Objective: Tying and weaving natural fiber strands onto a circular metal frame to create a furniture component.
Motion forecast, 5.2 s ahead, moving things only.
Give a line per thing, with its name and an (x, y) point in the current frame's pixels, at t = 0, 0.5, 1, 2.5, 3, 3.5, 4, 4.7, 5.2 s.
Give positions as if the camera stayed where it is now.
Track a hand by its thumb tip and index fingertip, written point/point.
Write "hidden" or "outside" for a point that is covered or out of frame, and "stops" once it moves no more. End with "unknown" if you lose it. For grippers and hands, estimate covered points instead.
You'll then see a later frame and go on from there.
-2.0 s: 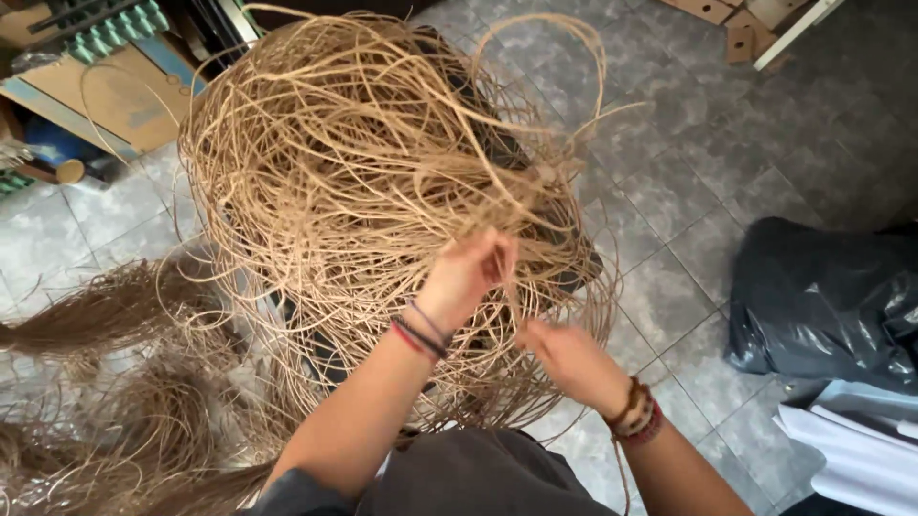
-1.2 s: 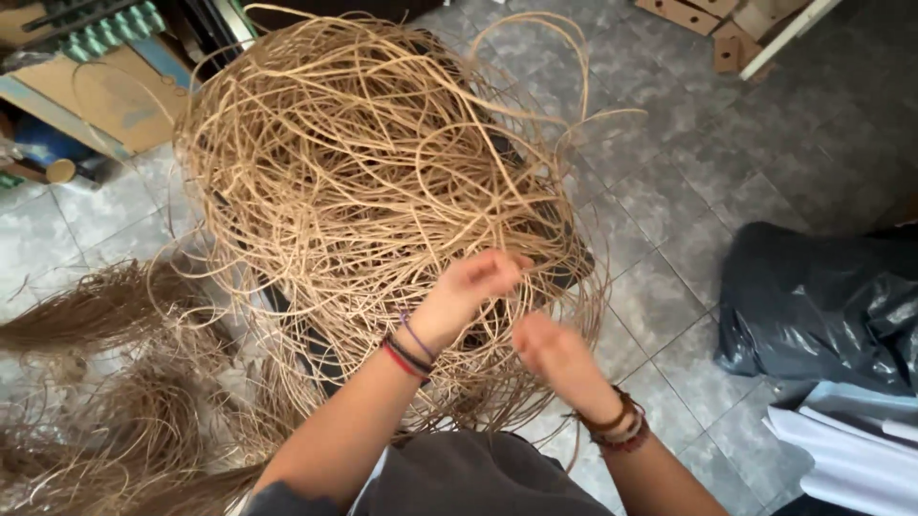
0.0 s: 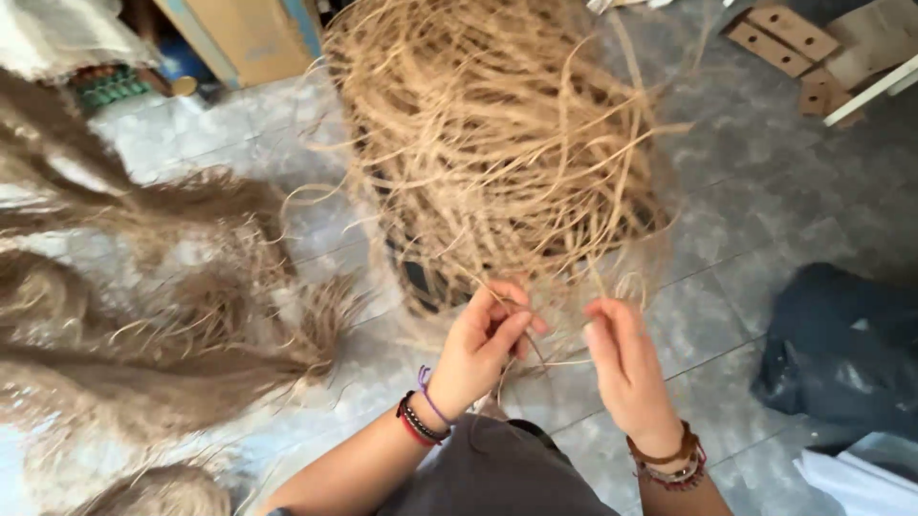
single tan fiber strand: (528, 337) (412, 497) outside outside outside outside outside outside outside
left hand: (523, 314)/(522, 308) (387, 507)/(395, 480) outside outside outside outside outside outside outside
right hand: (595, 324)/(586, 312) outside outside (178, 499)/(195, 511) (82, 509)/(107, 514) (12, 479)/(43, 482) outside outside outside

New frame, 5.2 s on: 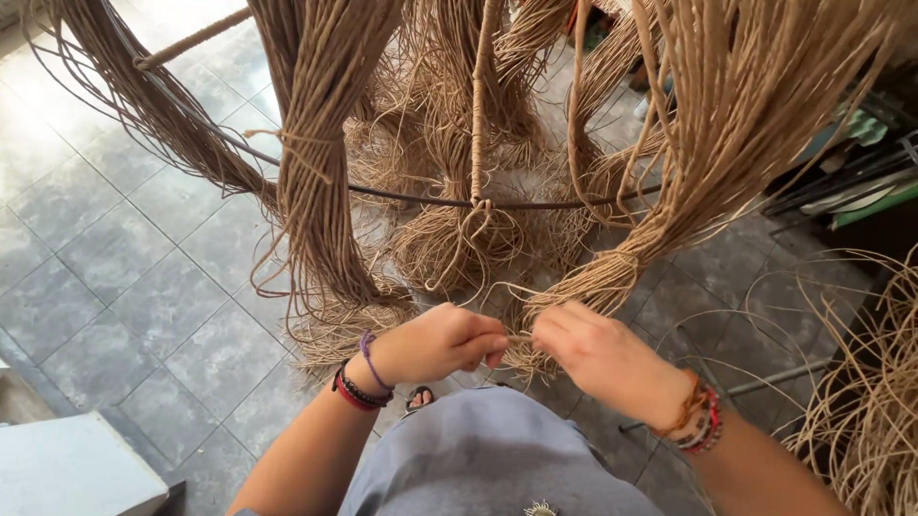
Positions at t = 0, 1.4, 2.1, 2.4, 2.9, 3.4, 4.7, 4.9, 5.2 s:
single tan fiber strand: (519, 335) (531, 224) (581, 248) (557, 258) (538, 269) (547, 271) (534, 262) (529, 268) (527, 266)
left hand: (504, 343)/(493, 366) (536, 234)/(522, 199) (572, 236)/(575, 220) (547, 276)/(546, 271) (535, 288)/(530, 325) (541, 299)/(546, 289) (547, 299)/(546, 298) (525, 362)/(515, 362) (509, 336)/(490, 336)
right hand: (539, 341)/(541, 344) (545, 221)/(532, 189) (571, 264)/(578, 244) (559, 271)/(554, 266) (540, 275)/(541, 274) (556, 274)/(551, 276) (541, 268)/(545, 265) stops

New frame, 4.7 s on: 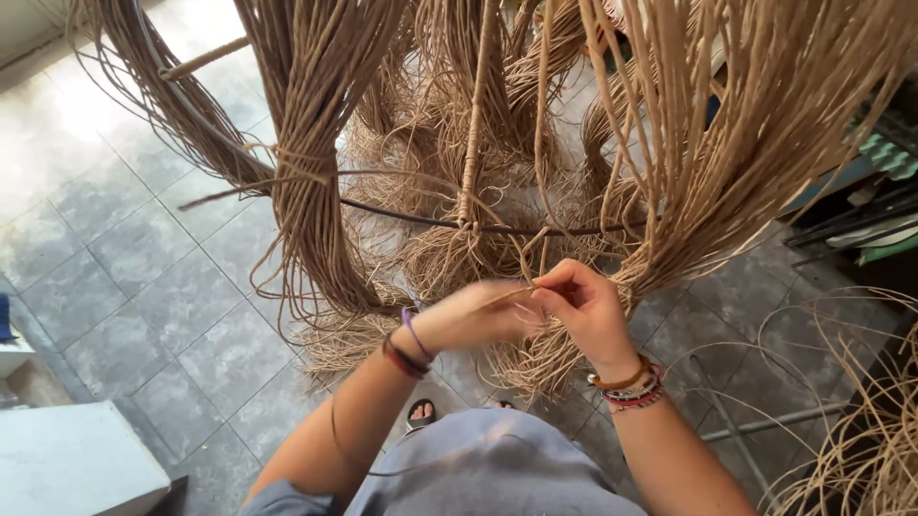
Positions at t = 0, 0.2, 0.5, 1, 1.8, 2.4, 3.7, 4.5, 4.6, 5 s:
single tan fiber strand: (528, 284) (523, 289) (521, 287) (508, 277) (479, 276) (499, 270) (487, 278) (473, 255) stops
left hand: (538, 322)/(539, 320) (514, 384)/(505, 383) (500, 356)/(482, 355) (517, 321)/(507, 310) (435, 233)/(452, 284) (392, 151)/(423, 213) (472, 252)/(508, 253) (466, 278)/(450, 271) (482, 270)/(463, 270) (529, 349)/(530, 331)
right hand: (534, 291)/(539, 287) (537, 288)/(542, 283) (532, 290)/(537, 282) (508, 286)/(518, 280) (510, 287)/(497, 283) (519, 303)/(499, 308) (503, 340)/(507, 335) (511, 238)/(485, 227) (512, 242)/(483, 227) (553, 346)/(537, 331)

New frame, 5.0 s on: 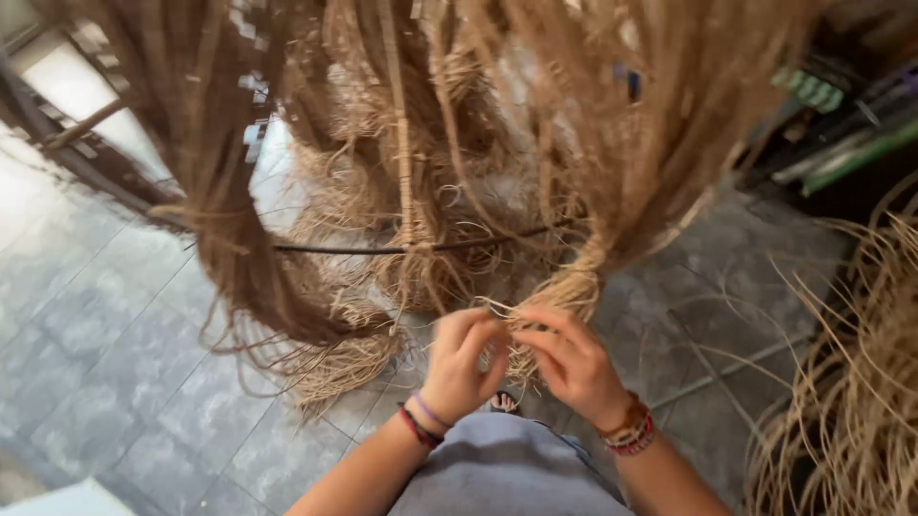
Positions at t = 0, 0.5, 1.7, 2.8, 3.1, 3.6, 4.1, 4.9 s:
long tied bundle of tan fibers: (588, 268) (606, 287) (692, 322) (786, 300) (784, 165) (612, 55) (491, 97) (523, 96)
circular metal frame with wrapped spokes: (412, 249) (412, 249) (412, 249) (422, 242) (440, 247) (442, 249) (448, 253) (477, 242)
left hand: (508, 349)/(504, 332) (622, 301)/(600, 282) (667, 422)/(645, 409) (569, 234)/(559, 197) (574, 232)/(572, 201) (571, 235)/(568, 210) (567, 233)/(575, 230) (581, 243)/(595, 193)
right hand: (528, 344)/(510, 333) (613, 360)/(643, 323) (603, 427)/(599, 397) (662, 327)/(663, 315) (678, 239)/(668, 222) (548, 132)/(568, 117) (477, 181)/(489, 154) (644, 323)/(722, 199)

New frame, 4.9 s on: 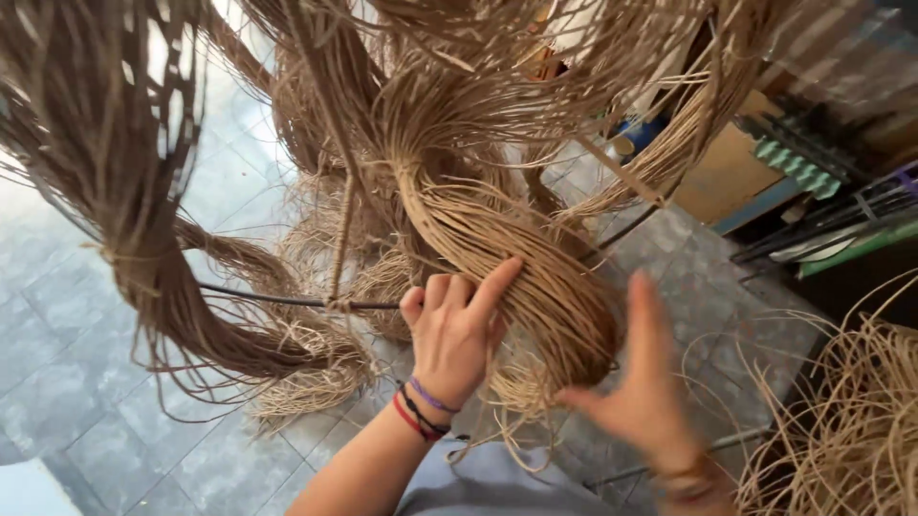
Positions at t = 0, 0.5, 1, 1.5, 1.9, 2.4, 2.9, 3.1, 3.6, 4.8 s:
long tied bundle of tan fibers: (407, 172) (392, 172) (477, 166) (477, 167) (477, 187) (495, 194) (507, 177) (498, 173) (509, 189) (486, 176)
circular metal frame with wrapped spokes: (334, 304) (348, 294) (353, 296) (382, 269) (382, 269) (382, 269) (382, 269) (382, 269) (362, 295) (344, 292)
left hand: (498, 306)/(513, 259) (495, 296)/(480, 243) (493, 329)/(490, 297) (502, 271)/(452, 234) (465, 258)/(463, 222) (465, 275)/(449, 243) (471, 329)/(445, 245) (525, 254)/(460, 173) (468, 290)/(453, 264) (467, 385)/(454, 349)
right hand: (555, 393)/(636, 284) (578, 342)/(625, 276) (478, 245)/(493, 243) (468, 255)/(476, 250) (701, 327)/(664, 339) (772, 257)/(729, 249) (504, 211)/(536, 181) (474, 246)/(522, 232) (551, 288)/(552, 259) (536, 344)/(545, 325)

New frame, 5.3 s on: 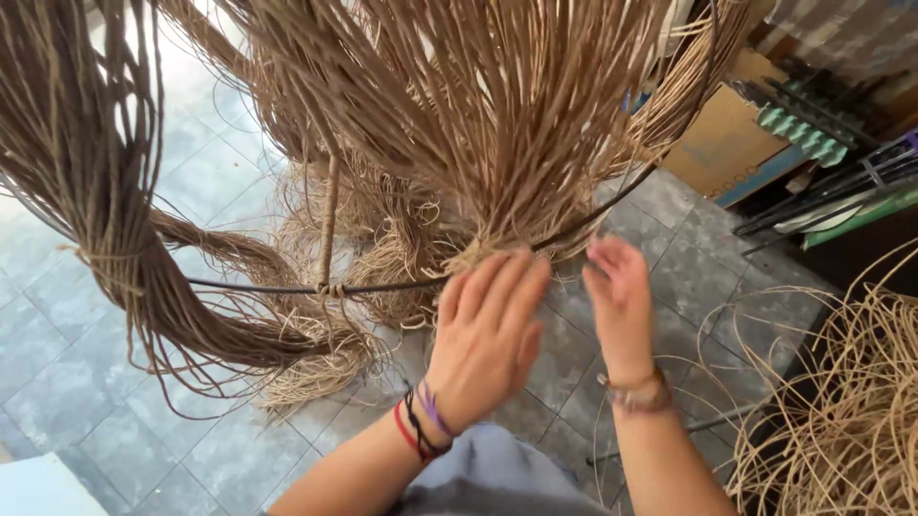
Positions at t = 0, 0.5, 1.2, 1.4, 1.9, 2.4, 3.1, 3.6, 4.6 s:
long tied bundle of tan fibers: (488, 251) (448, 206) (448, 206) (448, 206) (448, 206) (448, 206) (448, 206) hidden hidden
left hand: (540, 322)/(544, 262) (555, 339)/(572, 316) (559, 280)/(553, 236) (547, 338)/(531, 338) (508, 323)/(505, 327) (478, 333)/(476, 330) outside outside outside
right hand: (588, 266)/(604, 244) (536, 277)/(515, 276) (525, 364)/(508, 339) (589, 303)/(568, 266) (553, 320)/(548, 281) (565, 378)/(573, 350) outside outside outside

